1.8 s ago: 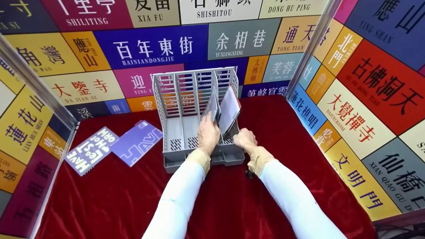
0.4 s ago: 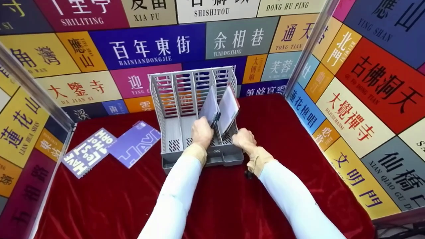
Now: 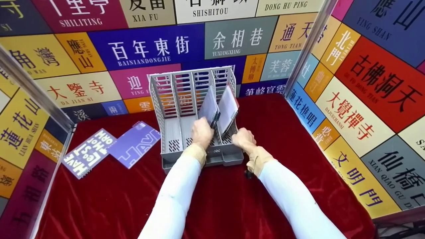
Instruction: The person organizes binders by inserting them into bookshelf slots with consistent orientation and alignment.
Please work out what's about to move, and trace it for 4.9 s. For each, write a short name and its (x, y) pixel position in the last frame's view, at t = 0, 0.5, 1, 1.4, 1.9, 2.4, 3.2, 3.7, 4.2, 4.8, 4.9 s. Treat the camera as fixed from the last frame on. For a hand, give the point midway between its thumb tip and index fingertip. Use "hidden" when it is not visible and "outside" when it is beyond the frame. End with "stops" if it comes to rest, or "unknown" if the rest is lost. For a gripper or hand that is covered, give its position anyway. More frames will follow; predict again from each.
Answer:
purple notebook with outlined HAVE lettering: (134, 144) (134, 144) (134, 144) (134, 144) (134, 144) (133, 144) (134, 144) (133, 145) (128, 154) (135, 147) (133, 148)
left hand: (213, 125) (212, 122) (197, 122) (179, 123) (144, 133) (128, 154) (127, 152) (119, 155) (113, 161) (125, 156) (122, 157)

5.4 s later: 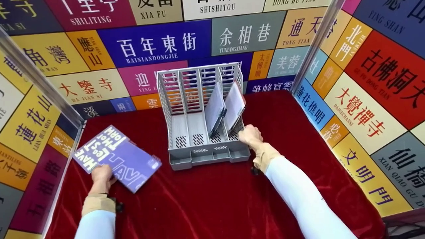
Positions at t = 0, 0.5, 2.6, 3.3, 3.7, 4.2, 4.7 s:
purple notebook with outlined HAVE lettering: (131, 166) (135, 167) (124, 156) (118, 143) (124, 138) (143, 124) (163, 119)
left hand: (111, 163) (123, 160) (142, 158) (127, 153) (130, 145) (148, 132) (168, 125)

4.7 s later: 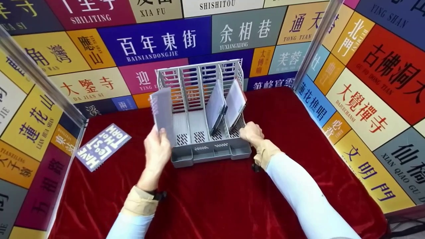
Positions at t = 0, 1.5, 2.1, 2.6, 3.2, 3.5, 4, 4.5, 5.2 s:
purple notebook with outlined HAVE lettering: (163, 116) (194, 98) (200, 102) (200, 104) (202, 106) stops
left hand: (169, 123) (198, 104) (203, 106) (204, 110) (207, 115) (208, 122) (209, 123) (209, 118) (205, 114)

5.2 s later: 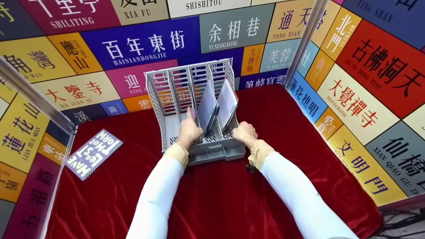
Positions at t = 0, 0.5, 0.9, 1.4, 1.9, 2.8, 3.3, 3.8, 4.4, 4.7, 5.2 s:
left hand: (197, 116) (195, 111) (194, 113) (196, 114) (194, 115) (165, 116) (142, 125) (114, 147) (107, 164) (105, 167) (107, 170)

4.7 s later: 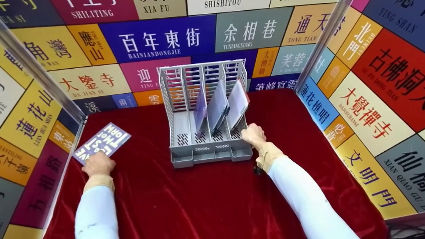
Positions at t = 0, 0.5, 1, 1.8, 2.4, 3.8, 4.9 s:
spiral notebook with bold white lettering: (102, 144) (105, 151) (105, 151) (102, 151) (98, 151) (130, 132) (167, 115)
left hand: (112, 158) (114, 162) (116, 160) (117, 160) (107, 160) (130, 140) (167, 126)

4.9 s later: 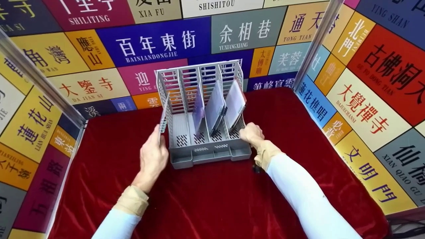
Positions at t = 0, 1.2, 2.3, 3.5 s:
spiral notebook with bold white lettering: (165, 116) (191, 102) (200, 107) (200, 110)
left hand: (166, 127) (199, 114) (206, 116) (201, 124)

